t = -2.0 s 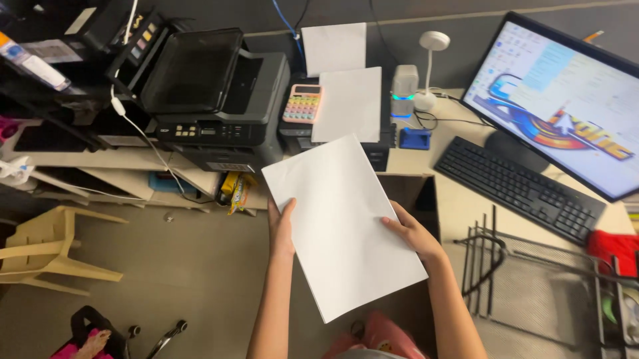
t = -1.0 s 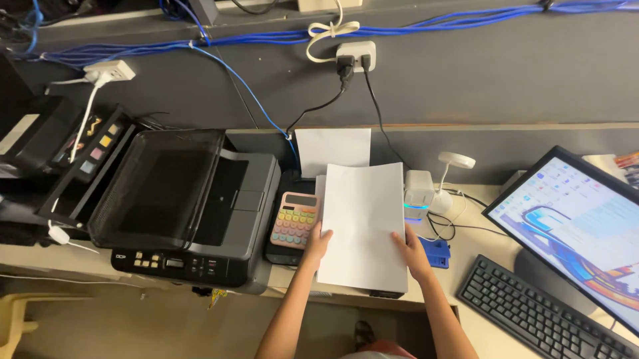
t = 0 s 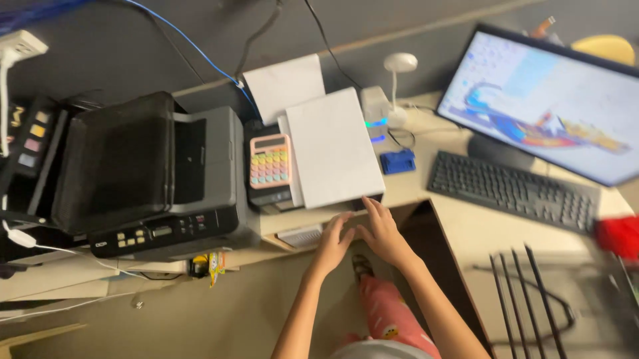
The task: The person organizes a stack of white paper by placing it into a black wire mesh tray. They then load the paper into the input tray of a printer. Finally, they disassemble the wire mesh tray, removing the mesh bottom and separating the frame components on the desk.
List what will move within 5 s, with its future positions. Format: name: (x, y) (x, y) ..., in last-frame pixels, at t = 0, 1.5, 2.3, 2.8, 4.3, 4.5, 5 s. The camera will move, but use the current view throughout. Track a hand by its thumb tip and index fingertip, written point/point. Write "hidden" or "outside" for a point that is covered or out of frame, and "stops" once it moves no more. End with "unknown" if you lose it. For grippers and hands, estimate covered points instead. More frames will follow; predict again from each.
black wire mesh tray: (574, 319) (556, 314) outside outside (118, 213) (111, 180) (118, 156)
left hand: (352, 230)/(349, 213) (482, 320)/(474, 305) outside outside (85, 281)/(73, 265) (71, 237)/(65, 228) (81, 196)/(83, 193)
right hand: (360, 228)/(366, 197) (626, 347)/outside outside outside (200, 194)/(199, 179) (190, 162)/(193, 150) (188, 148)/(189, 131)

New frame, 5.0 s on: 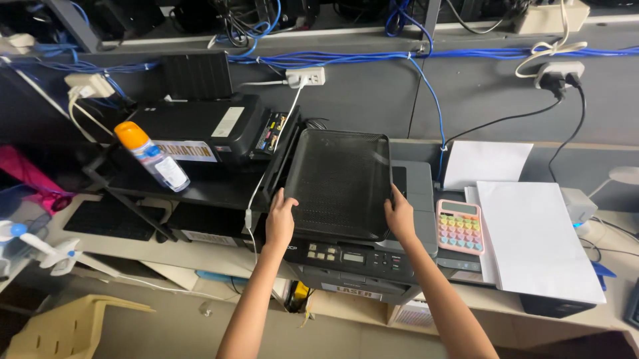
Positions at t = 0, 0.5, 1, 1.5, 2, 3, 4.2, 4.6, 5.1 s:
black wire mesh tray: (339, 184) (349, 160) stops
left hand: (289, 204)/(293, 203) (306, 231)/(302, 220) outside outside outside outside outside outside outside
right hand: (387, 198)/(392, 184) (391, 220)/(405, 194) outside/(470, 330) outside outside outside outside outside outside

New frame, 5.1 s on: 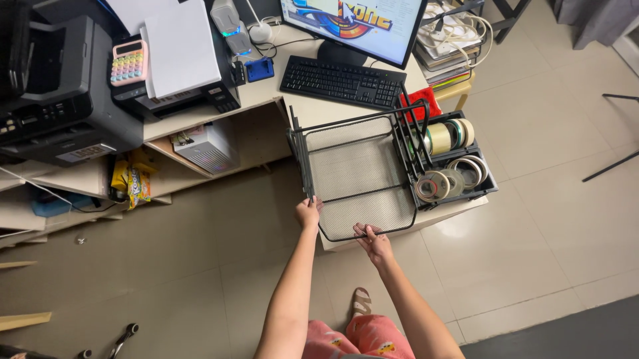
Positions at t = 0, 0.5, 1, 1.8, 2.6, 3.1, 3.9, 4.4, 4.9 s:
right hand: (369, 226)/(365, 225) (368, 228)/(362, 226) (368, 235)/(364, 234) (367, 235)/(364, 235) (370, 236)/(367, 238) (379, 237)/(379, 237) (409, 186)/(410, 182) (408, 190)/(401, 186) (411, 192)/(400, 192)

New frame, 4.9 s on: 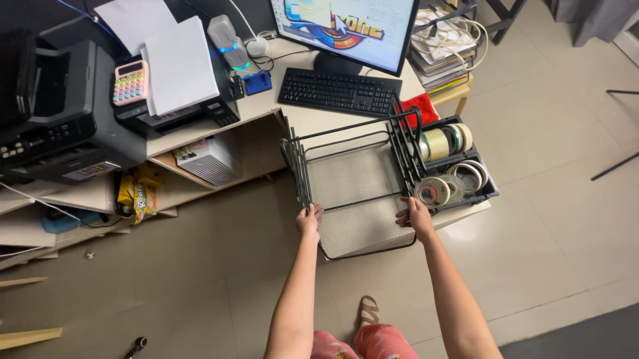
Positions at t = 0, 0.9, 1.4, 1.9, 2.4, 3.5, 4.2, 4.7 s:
black wire mesh tray: (357, 195) (353, 195) (362, 198) (364, 207) (355, 208) (362, 201) (367, 205) (367, 211)
left hand: (311, 203)/(316, 203) (309, 203)/(315, 203) (314, 206)/(319, 207) (315, 210)/(319, 211) (308, 208)/(311, 209) (429, 144)/(406, 135) (430, 143)/(415, 136) (428, 142)/(415, 136)
right hand: (411, 197)/(400, 197) (396, 218)/(408, 202) (318, 245)/(324, 242) (324, 248)/(328, 246) (317, 248)/(320, 246) (411, 207)/(415, 206) (417, 210)/(420, 212) (416, 214)/(420, 214)

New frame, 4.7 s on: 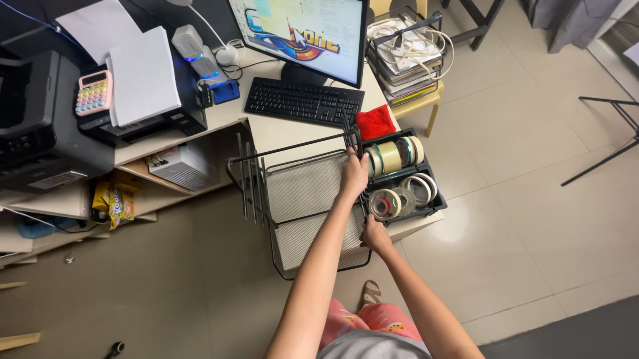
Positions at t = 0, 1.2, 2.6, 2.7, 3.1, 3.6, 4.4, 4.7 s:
black metal tray rack frame: (299, 179) (289, 178) (278, 169) (277, 169) (277, 173) (291, 172) stops
left hand: (366, 154)/(357, 148) (283, 223)/(290, 220) (273, 224)/(276, 228) (273, 224)/(277, 228) (275, 226)/(279, 229) (277, 224)/(277, 224) (271, 216)/(275, 215) (272, 217)/(274, 214)
right hand: (362, 223)/(366, 223) (296, 217)/(296, 211) (222, 159)/(218, 147) (223, 159)/(218, 147) (218, 160)/(216, 148) (247, 198)/(247, 187) (312, 262)/(309, 261) (314, 265)/(311, 266)

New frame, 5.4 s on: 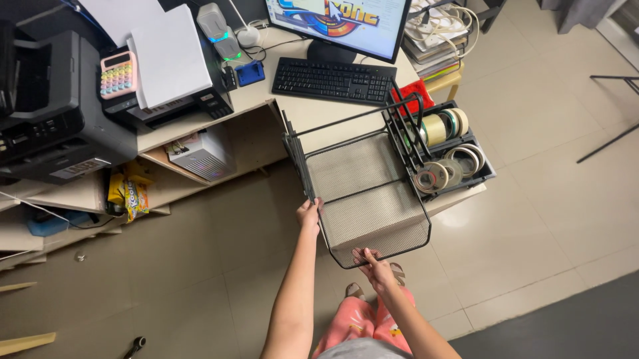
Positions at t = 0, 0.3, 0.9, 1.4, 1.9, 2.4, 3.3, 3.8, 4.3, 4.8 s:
black wire mesh tray: (364, 197) (372, 209) (388, 233) (386, 258) (336, 285) (212, 280) outside outside outside outside
black metal tray rack frame: (353, 146) (358, 144) (358, 141) (349, 141) (339, 156) stops
left hand: (317, 198)/(318, 196) (321, 197)/(322, 194) (324, 194)/(324, 193) (311, 198)/(316, 197) (280, 289)/(290, 278) (212, 325)/(213, 311) outside outside outside (99, 151)/(107, 146)
right hand: (368, 250)/(362, 251) (374, 263)/(366, 263) (392, 286)/(388, 286) (404, 311)/(399, 310) (379, 322)/(376, 322) (256, 307)/(256, 310) (61, 143)/(70, 144) (16, 86)/(26, 86) (21, 103)/(30, 86) (104, 146)/(105, 136)

